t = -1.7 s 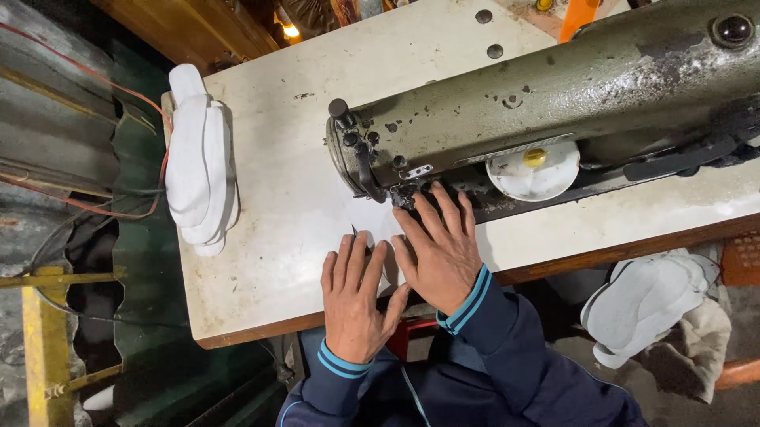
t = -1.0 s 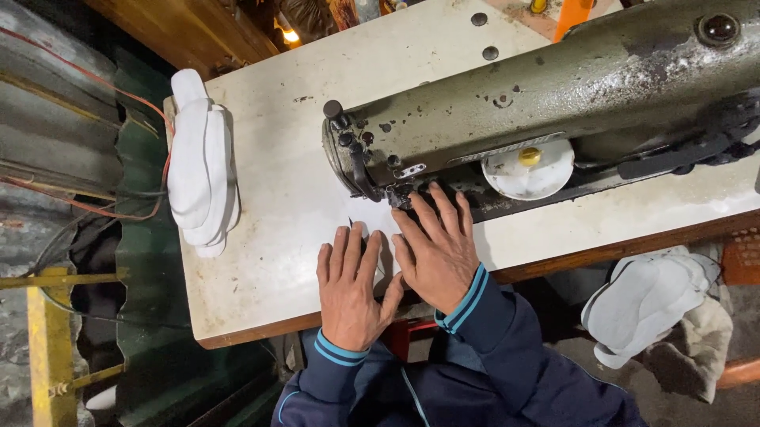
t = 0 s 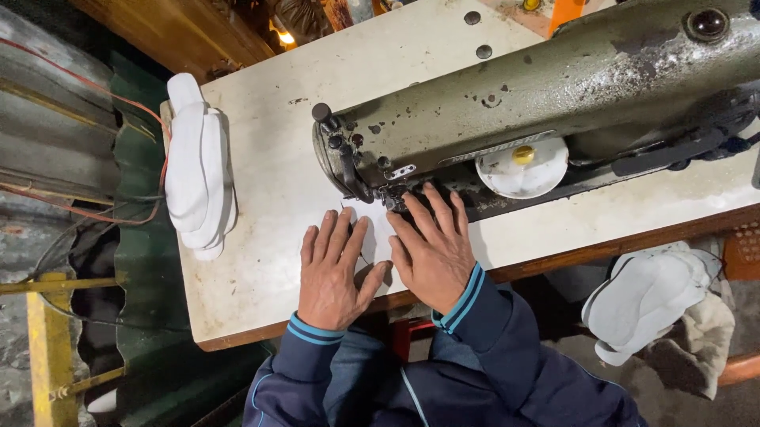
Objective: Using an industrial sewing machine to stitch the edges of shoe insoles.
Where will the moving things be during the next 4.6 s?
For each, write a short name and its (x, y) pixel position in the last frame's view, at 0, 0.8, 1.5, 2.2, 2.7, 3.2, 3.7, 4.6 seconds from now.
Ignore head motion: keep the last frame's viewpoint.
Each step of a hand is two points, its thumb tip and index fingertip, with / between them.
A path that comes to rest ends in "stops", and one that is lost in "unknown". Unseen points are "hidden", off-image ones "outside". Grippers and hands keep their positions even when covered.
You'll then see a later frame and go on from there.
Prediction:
white fabric shoe insole: (367, 210) (364, 194) (359, 185) (360, 175) (357, 169) (354, 164) (353, 160) (331, 166)
left hand: (387, 264)/(366, 221) (361, 232)/(356, 202) (361, 218)/(353, 190) (359, 213)/(351, 181) (359, 208)/(351, 172) (360, 202)/(349, 166) (355, 198)/(347, 161) (347, 194)/(333, 166)

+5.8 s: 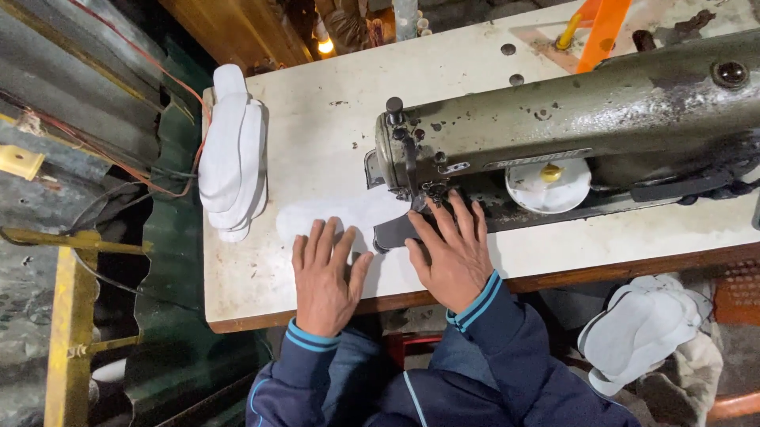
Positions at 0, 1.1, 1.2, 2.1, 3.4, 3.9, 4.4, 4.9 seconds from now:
white fabric shoe insole: (342, 216) (367, 239) (366, 239) (392, 252) (399, 240) (399, 235) (398, 230) (396, 225)
left hand: (371, 256)/(354, 231) (361, 290)/(341, 262) (358, 290)/(340, 262) (394, 326)/(376, 298) (399, 316)/(392, 288) (399, 310)/(391, 282) (393, 304)/(388, 276) (389, 298)/(389, 272)
right hand: (410, 241)/(412, 216) (413, 242)/(414, 214) (413, 241)/(414, 214) (415, 241)/(416, 218) (417, 266)/(414, 248) (419, 260)/(416, 245) (417, 248)/(419, 227) (417, 246)/(423, 223)

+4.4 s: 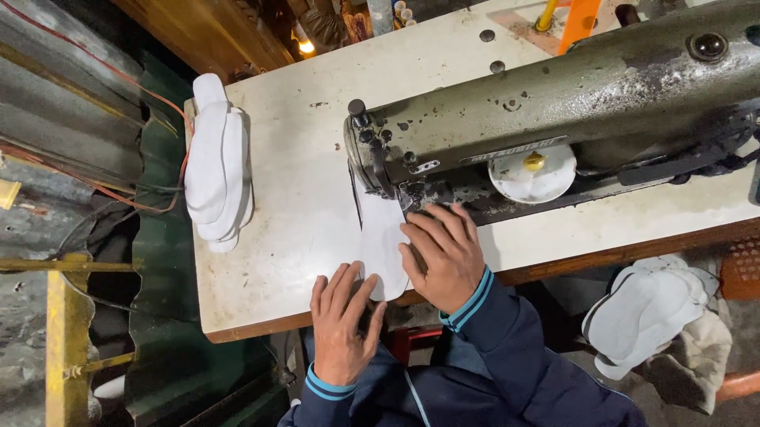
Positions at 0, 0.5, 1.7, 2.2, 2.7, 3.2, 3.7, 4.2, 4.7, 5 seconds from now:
white fabric shoe insole: (381, 230) (379, 225) (377, 213) (380, 208) (379, 207) (379, 204) (379, 200) (379, 194) (377, 188) (378, 186)
left hand: (382, 304)/(374, 277) (378, 299)/(375, 273) (363, 275)/(361, 248) (370, 267)/(372, 240) (372, 263)/(371, 235) (377, 261)/(369, 232) (381, 259)/(372, 225) (381, 255)/(370, 213) (384, 250)/(370, 210) (385, 247)/(371, 207)

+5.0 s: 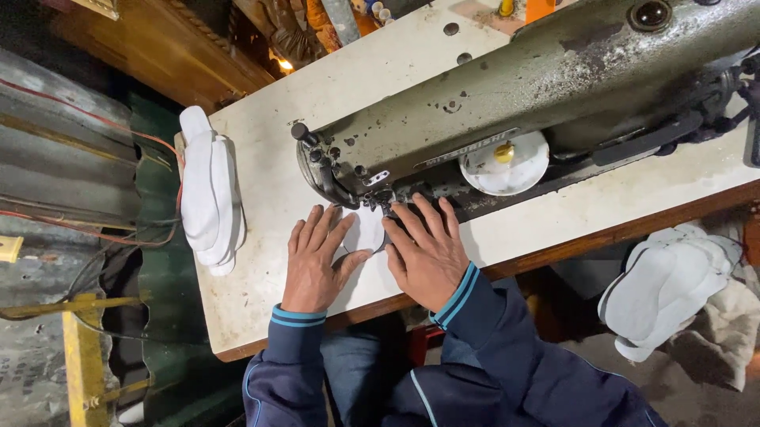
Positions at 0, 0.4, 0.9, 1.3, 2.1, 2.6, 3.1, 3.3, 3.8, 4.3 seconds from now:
white fabric shoe insole: (355, 196) (354, 192) (348, 188) (345, 187) (340, 182) (335, 182) (328, 188) (324, 192) (319, 199) (316, 203)
left hand: (370, 254)/(353, 217) (368, 248)/(351, 215) (350, 227)/(347, 201) (346, 225)/(343, 197) (347, 219)/(342, 185) (351, 217)/(341, 182) (351, 218)/(336, 187) (354, 220)/(331, 188) (352, 225)/(328, 196) (348, 229)/(322, 197)

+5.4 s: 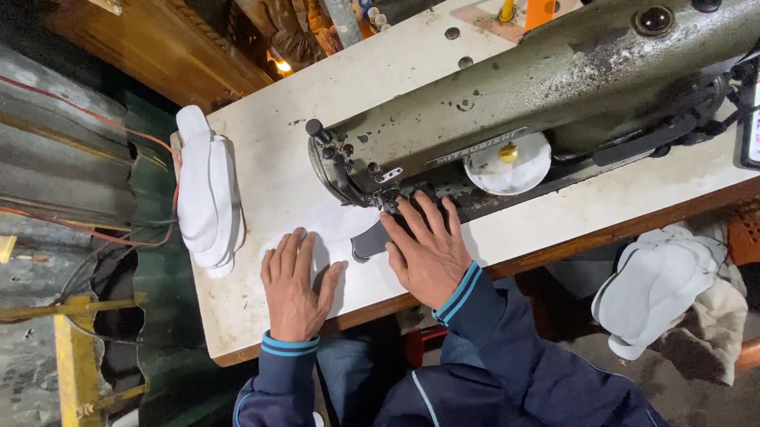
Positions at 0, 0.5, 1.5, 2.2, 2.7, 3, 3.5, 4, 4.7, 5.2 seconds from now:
white fabric shoe insole: (324, 231) (331, 236) (345, 262) (348, 261) (351, 259) (355, 256) (364, 253) (370, 246) (373, 238) (373, 233)
left hand: (341, 265)/(314, 237) (337, 276)/(312, 252) (352, 328)/(340, 314) (363, 338)/(346, 315) (361, 336)/(346, 309) (365, 333)/(354, 310) (392, 324)/(374, 298) (413, 311)/(392, 277) (409, 300)/(389, 266) (402, 293)/(386, 259)

